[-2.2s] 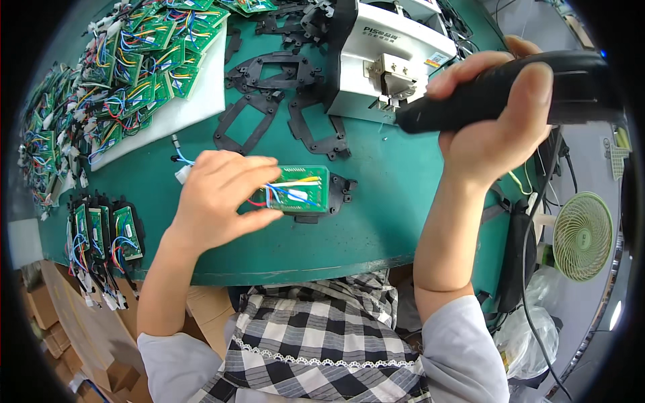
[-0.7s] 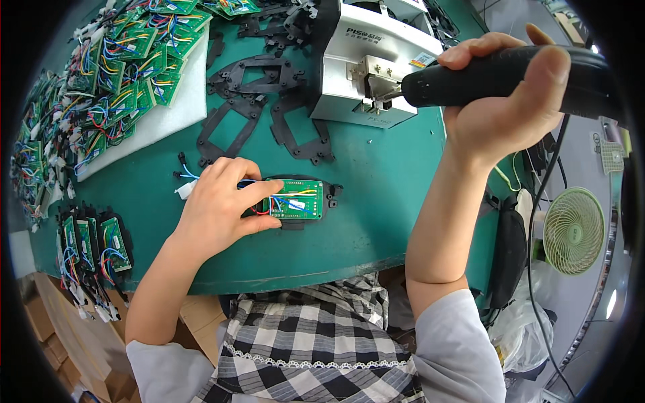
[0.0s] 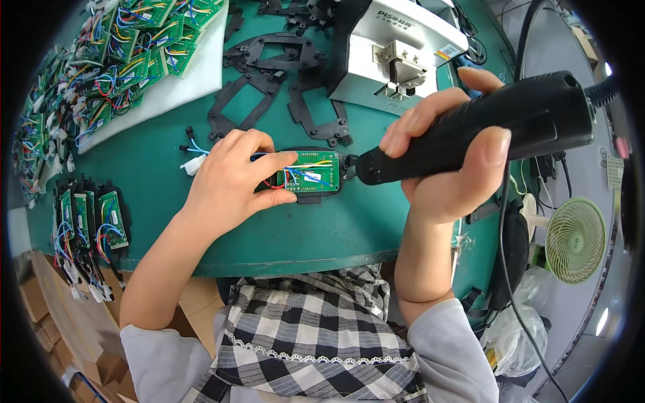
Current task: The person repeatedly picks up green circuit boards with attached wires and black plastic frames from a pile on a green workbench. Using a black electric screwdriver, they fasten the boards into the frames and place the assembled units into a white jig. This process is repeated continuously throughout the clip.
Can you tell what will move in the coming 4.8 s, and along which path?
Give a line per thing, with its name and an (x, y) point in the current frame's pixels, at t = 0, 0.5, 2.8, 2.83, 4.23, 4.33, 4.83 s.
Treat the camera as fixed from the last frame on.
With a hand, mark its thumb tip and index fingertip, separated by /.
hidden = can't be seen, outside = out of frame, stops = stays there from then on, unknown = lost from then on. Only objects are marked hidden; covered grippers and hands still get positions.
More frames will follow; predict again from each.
black electric screwdriver: (479, 131) (458, 173) (520, 81) (530, 81) (376, 125) (397, 114) (483, 122)
green circuit board with wires: (310, 171) (309, 172) (322, 179) (322, 179) (313, 194) (315, 184) (80, 180)
black plastic frame: (314, 179) (312, 180) (326, 186) (326, 186) (318, 203) (319, 195) (87, 185)
left hand: (284, 200)/(287, 156) (287, 199)/(289, 157) (289, 203)/(291, 169) (288, 202)/(290, 169) (294, 175)/(290, 164) (293, 179)/(293, 163) (108, 199)/(79, 180)
right hand: (508, 137)/(459, 63) (424, 216)/(415, 101) (581, 83)/(528, 26) (583, 77)/(534, 27) (348, 206)/(317, 64) (451, 132)/(379, 40) (537, 105)/(495, 72)

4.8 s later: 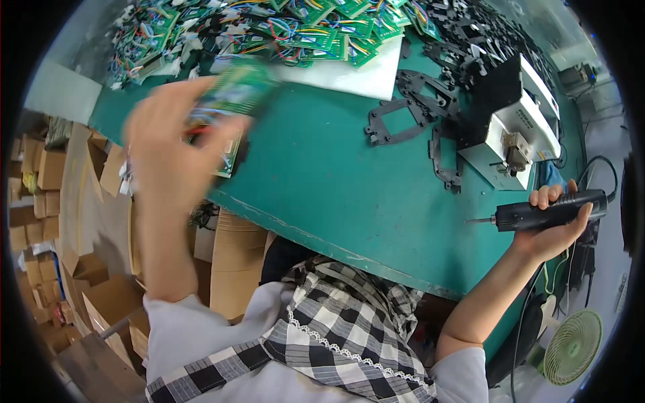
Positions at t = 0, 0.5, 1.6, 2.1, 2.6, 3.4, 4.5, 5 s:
black electric screwdriver: (549, 211) (533, 195) (545, 211) (544, 213) (591, 197) (565, 200) (551, 225) (554, 225)
green circuit board with wires: (234, 93) (146, 112) stops
green circuit board with wires: hidden hidden (305, 41) (311, 44) (343, 50) (419, 200) (366, 111) (366, 111)
black plastic frame: (427, 93) (427, 93) (427, 93) (427, 93) (427, 93) (427, 93) (418, 209) (429, 204)
left hand: (242, 129)/(220, 92) (379, 113)/(374, 99) (306, 50)/(308, 29) (301, 53)/(290, 30) (329, 68)/(334, 23) (406, 218)/(414, 181) (423, 196)/(428, 191) (353, 298)/(354, 277)
right hand: (588, 209)/(569, 176) (572, 190)/(552, 163) (582, 218)/(569, 183) (580, 217)/(566, 187) (617, 203)/(608, 167) (588, 198)/(572, 159) (592, 235)/(577, 198) (592, 236)/(579, 204)

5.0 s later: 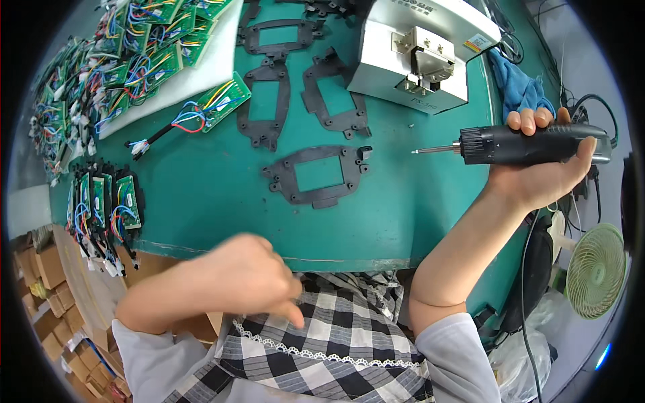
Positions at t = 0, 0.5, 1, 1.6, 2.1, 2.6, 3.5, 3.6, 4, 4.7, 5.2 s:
black electric screwdriver: (532, 145) (524, 132) (518, 130) (494, 112) (479, 110) (574, 72) (572, 80) (569, 77) (560, 75) (506, 160) (496, 200)
green circuit board with wires: (222, 102) (225, 100) (312, 165) (326, 173) (327, 173) (334, 176) (336, 171) stops
black plastic frame: (317, 174) (317, 174) (317, 174) (327, 183) (327, 183) (337, 184) stops
left hand: (285, 301)/(279, 279) (211, 129)/(194, 112) (280, 192)/(273, 172) (302, 200)/(297, 182) (304, 200)/(299, 179) (307, 202)/(298, 163) stops
right hand: (593, 153)/(562, 109) (581, 128)/(547, 96) (578, 123)/(539, 89) (533, 114)/(475, 42) (470, 117)/(440, 33) unknown

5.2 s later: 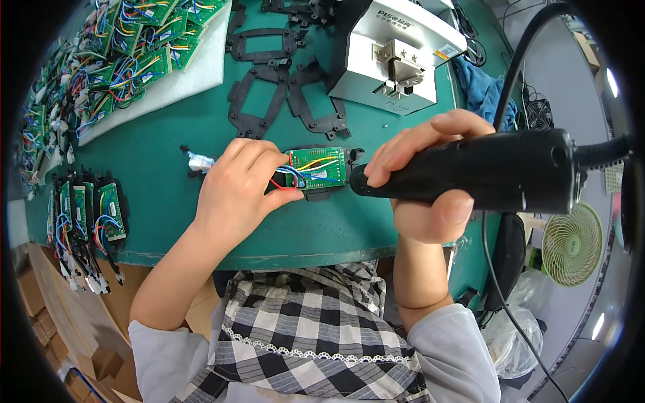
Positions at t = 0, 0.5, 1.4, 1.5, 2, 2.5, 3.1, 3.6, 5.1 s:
black electric screwdriver: (469, 171) (533, 77) (411, 53) (403, 51) (390, 50) (531, 63) (457, 141) (404, 154) (458, 120)
green circuit board with wires: (316, 168) (325, 176) (325, 175) (324, 174) (312, 182) (325, 175) (323, 166) (304, 163) (54, 203)
black plastic frame: (319, 176) (327, 184) (327, 184) (325, 183) (322, 199) (328, 183) (327, 184) (307, 184) (66, 200)
left hand: (292, 198)/(282, 161) (297, 204)/(294, 167) (299, 202)/(293, 167) (298, 202)/(292, 167) (305, 196)/(295, 162) (303, 197)/(289, 167) (299, 180)/(291, 159) (296, 179)/(291, 162) (249, 62)/(241, 53)
right hand: (453, 203)/(436, 105) (586, 73)/(547, 36) (422, 33)/(376, 11) (387, 28)/(364, 12) (312, 102)/(329, 29) (562, 34)/(526, 13) (546, 169)/(441, 50) (401, 184)/(347, 64) (515, 108)/(474, 74)

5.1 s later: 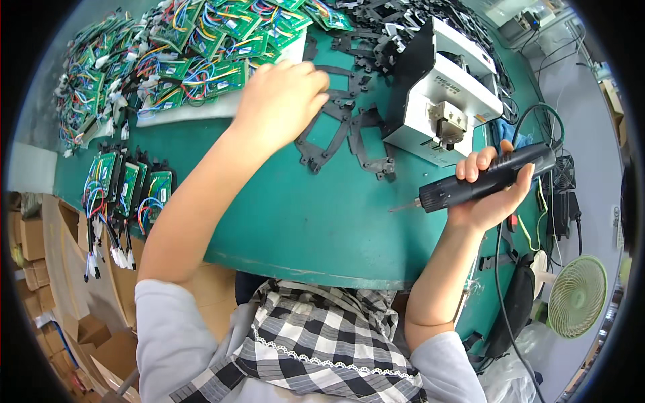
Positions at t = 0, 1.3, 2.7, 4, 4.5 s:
black electric screwdriver: (487, 178) (495, 190) (497, 187) (558, 145) (528, 164)
green circuit board with wires: (226, 78) (226, 78) (226, 78) (330, 184) (342, 207)
black plastic frame: hidden (377, 8) (374, 215) stops
bunch of black plastic frames: hidden (372, 4) hidden (350, 87) (350, 87)
left hand: (323, 99)/(317, 89) (371, 36)/(368, 29) (358, 105)/(365, 92) (322, 211)/(323, 168) (332, 230)/(332, 194)
right hand: (534, 171)/(505, 139) (533, 188)/(511, 158) (534, 183)/(513, 159) (568, 126)/(553, 107) (550, 153)/(527, 121)

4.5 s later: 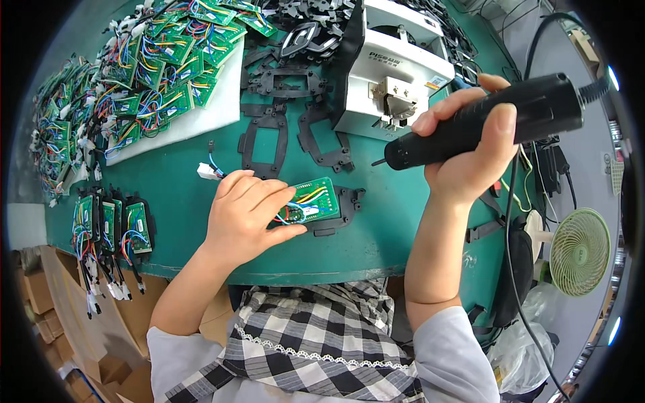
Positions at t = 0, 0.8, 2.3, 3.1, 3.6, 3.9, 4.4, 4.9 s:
black electric screwdriver: (484, 123) (442, 136) (496, 87) (443, 175) (468, 155) (498, 93) (497, 96) (454, 105)
green circuit board with wires: (311, 201) (322, 209) (323, 207) (327, 202) (327, 205) (328, 210) stops
left hand: (297, 228)/(288, 194) (311, 233)/(309, 197) (305, 235)/(306, 196) (305, 232)/(308, 193) (304, 232)/(311, 194) (306, 234)/(299, 197) (304, 233)/(299, 201) (303, 232)/(302, 203)
right hand: (505, 105)/(477, 75) (433, 139)/(417, 96) (514, 59)/(490, 36) (439, 191)/(430, 127) (506, 163)/(468, 95) (546, 75)/(515, 42) (545, 74)/(511, 45) (478, 70)/(446, 48)

